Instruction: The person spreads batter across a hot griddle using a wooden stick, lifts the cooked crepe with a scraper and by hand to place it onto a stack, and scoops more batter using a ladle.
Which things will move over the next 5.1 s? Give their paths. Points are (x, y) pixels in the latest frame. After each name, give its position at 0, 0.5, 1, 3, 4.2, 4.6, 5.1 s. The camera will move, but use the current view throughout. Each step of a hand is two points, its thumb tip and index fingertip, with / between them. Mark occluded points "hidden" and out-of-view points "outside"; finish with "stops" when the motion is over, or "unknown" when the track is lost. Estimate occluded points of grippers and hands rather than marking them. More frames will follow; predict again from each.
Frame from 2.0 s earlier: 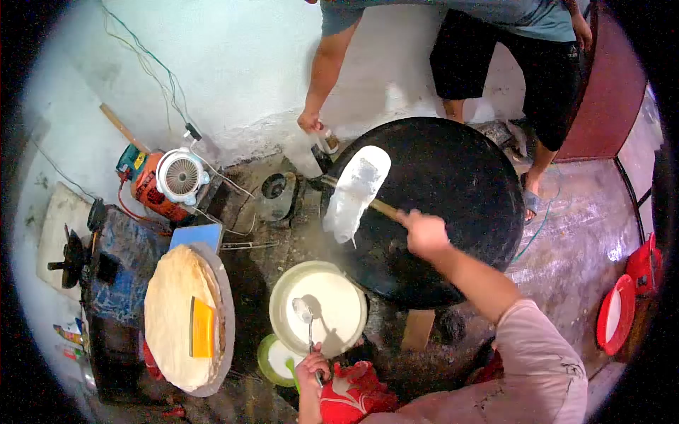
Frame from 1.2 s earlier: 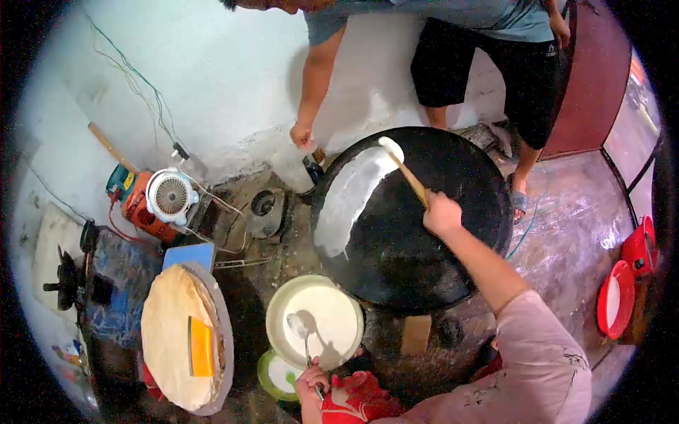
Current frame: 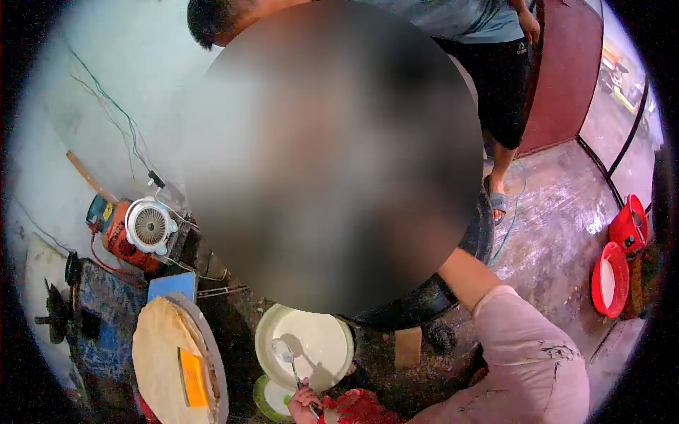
wooden spreading stick: (413, 185) (421, 178) hidden (415, 215) (390, 261) (379, 285) (389, 320)
metal ladle: (295, 373) (294, 375) (289, 379) (280, 361) (289, 394) (288, 399) (285, 409)
left hand: (301, 389)/(297, 395) (300, 393)/(295, 399) (296, 395)/(294, 401) (290, 403)/(295, 390) (292, 413)/(306, 404) (290, 416)/(303, 408) (287, 422)/(299, 415)
right hand: (406, 214)/(405, 197) (443, 227)/(445, 205) (463, 236)/(464, 222) (452, 227)/(447, 219) (418, 273)/(415, 265) (419, 296)/(415, 287) (437, 342)/(433, 327)

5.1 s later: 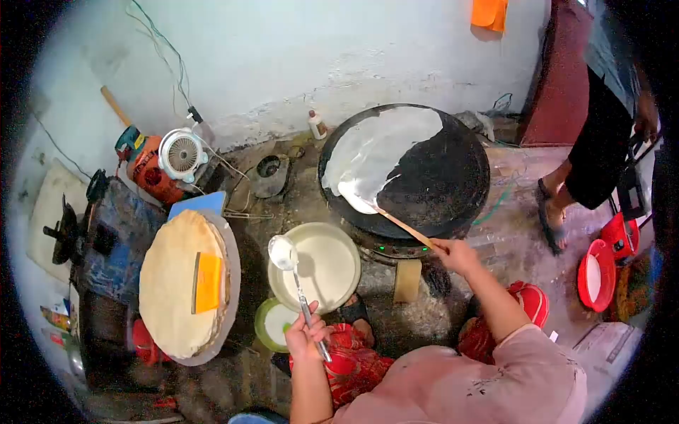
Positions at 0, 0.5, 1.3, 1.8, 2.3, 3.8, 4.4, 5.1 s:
wooden spreading stick: (401, 225) (343, 214) (361, 229) (424, 231) (431, 238) (489, 176) (476, 141) (466, 127)
metal ladle: (301, 297) (289, 302) (292, 303) (301, 302) (305, 299) (340, 261) (339, 253) (339, 244)
left hand: (299, 312)/(313, 304) (289, 318)/(302, 311) (290, 320)/(305, 312) (298, 317)/(312, 310) (303, 313)/(318, 306) (337, 276)/(350, 270) (336, 272)/(349, 264) (337, 269)/(348, 261)
right hand: (438, 250)/(436, 238) (363, 253)/(359, 226) (382, 279)/(382, 251) (425, 277)/(428, 248) (440, 264)/(441, 247) (513, 200)/(505, 188) (494, 160)/(486, 150) (485, 144)/(480, 137)

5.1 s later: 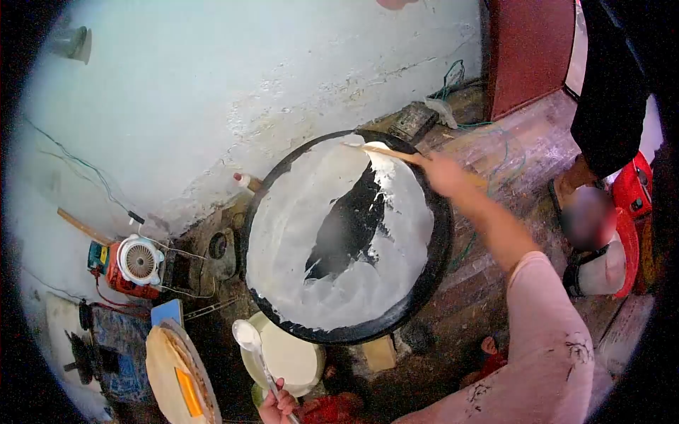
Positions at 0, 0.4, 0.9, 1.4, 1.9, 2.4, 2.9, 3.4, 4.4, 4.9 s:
wooden spreading stick: (398, 155) (416, 166) (388, 222) (378, 249) (361, 288) (349, 308) (391, 277) (405, 256) (359, 351) (403, 300)
metal ladle: (264, 367) (263, 373) (262, 390) (257, 400) (255, 405) stops
left hand: (268, 392)/(278, 382) (269, 396)/(277, 385) (264, 406)/(275, 399) (262, 414)/(273, 407) (259, 417)/(272, 409) stops
right hand: (431, 170)/(423, 160) (436, 190)/(429, 186) (416, 236)/(411, 229) (403, 268)/(402, 259) (400, 313)/(387, 297) (386, 330)/(374, 319) (423, 302)/(413, 285) (440, 270)/(434, 263) (395, 359)/(379, 345) (434, 326)/(423, 310)

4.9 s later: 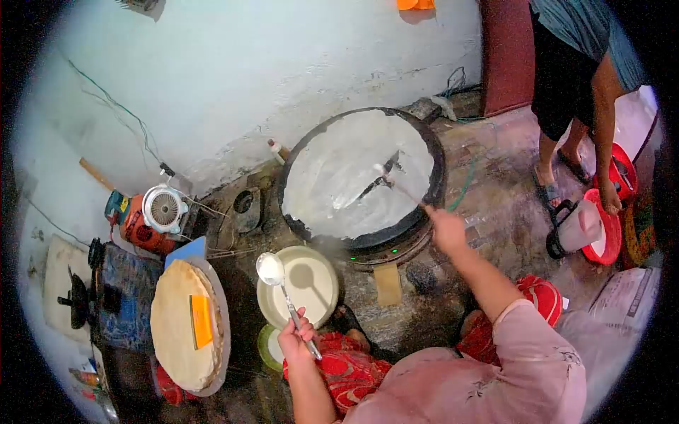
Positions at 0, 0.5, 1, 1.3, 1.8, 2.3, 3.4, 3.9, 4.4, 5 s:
wooden spreading stick: (415, 199) (427, 194) (426, 197) (433, 208) (409, 227) (424, 220) (385, 223) (373, 267) (387, 239) (407, 224)
metal ladle: (289, 303) (290, 301) (291, 302) (288, 303) (289, 306) (290, 306) (286, 311) (280, 311) (305, 318) (307, 315)
left hand: (288, 318)/(301, 309) (290, 315)/(303, 307) (290, 317)/(303, 309) (289, 319)/(302, 311) (289, 320)/(300, 312) (289, 321)/(302, 313) (284, 326)/(296, 318) (278, 328)/(289, 320) (292, 335)/(300, 332) (270, 350)/(268, 343)
right hand: (438, 223)/(429, 208) (449, 214)/(446, 203) (441, 216)/(437, 210) (445, 230)/(439, 218) (439, 246)/(439, 236) (440, 243)/(439, 235) (402, 242)/(397, 235) (403, 273)/(397, 266) (420, 283)/(418, 262) (429, 260)/(424, 246)

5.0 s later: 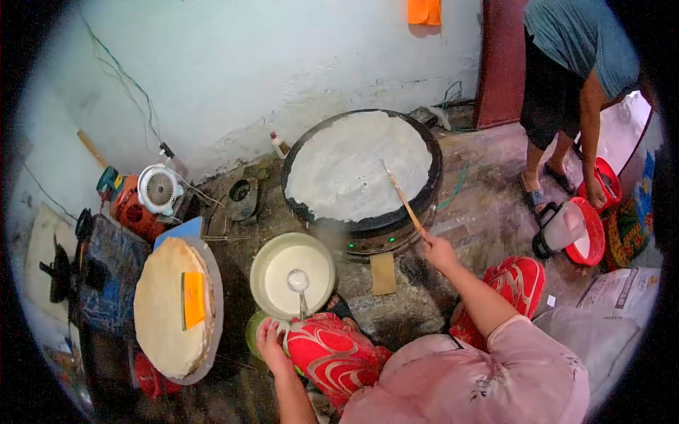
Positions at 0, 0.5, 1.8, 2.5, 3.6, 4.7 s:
wooden spreading stick: (408, 208) (357, 255) (280, 324) (291, 316) (315, 273) (315, 273)
left hand: (271, 325)/(269, 319) (292, 347)/(290, 343) (290, 360)/(294, 361) (281, 367)/(284, 372) (299, 355)/(287, 352) (287, 366)/(281, 351)
right hand: (429, 242)/(424, 229) (399, 280)/(390, 269) (296, 314)/(292, 313) (301, 310)/(296, 311) (351, 299)/(344, 290) (417, 335)/(418, 334)

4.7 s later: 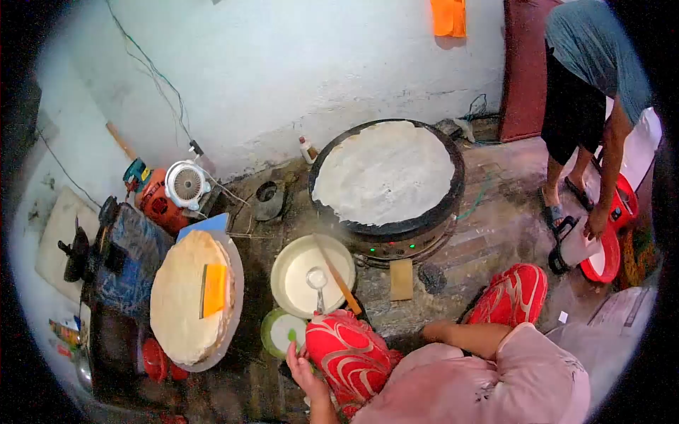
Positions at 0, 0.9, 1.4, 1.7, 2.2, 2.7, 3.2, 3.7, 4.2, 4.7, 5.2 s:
yellow scraper: (213, 289) (213, 289) (214, 287) (211, 277) (365, 303) (459, 212) (457, 159) (434, 140) (441, 145) (436, 160) (443, 140)
left hand: (300, 357)/(296, 343) (266, 334)/(249, 328) (225, 301)/(214, 304) (212, 300)/(208, 304) (362, 325)/(354, 311) (330, 331)/(305, 314) (338, 303)/(318, 292) (343, 292)/(326, 283) stops
right hand: (429, 342)/(430, 341) (430, 345)/(427, 341) (438, 341)/(442, 336) (431, 338)/(431, 332) (393, 304)/(382, 293) (467, 208)/(470, 199) (462, 158)/(466, 149) (444, 144)/(443, 139) (450, 149)/(448, 141) (450, 163)/(446, 157) (452, 144)/(452, 135)

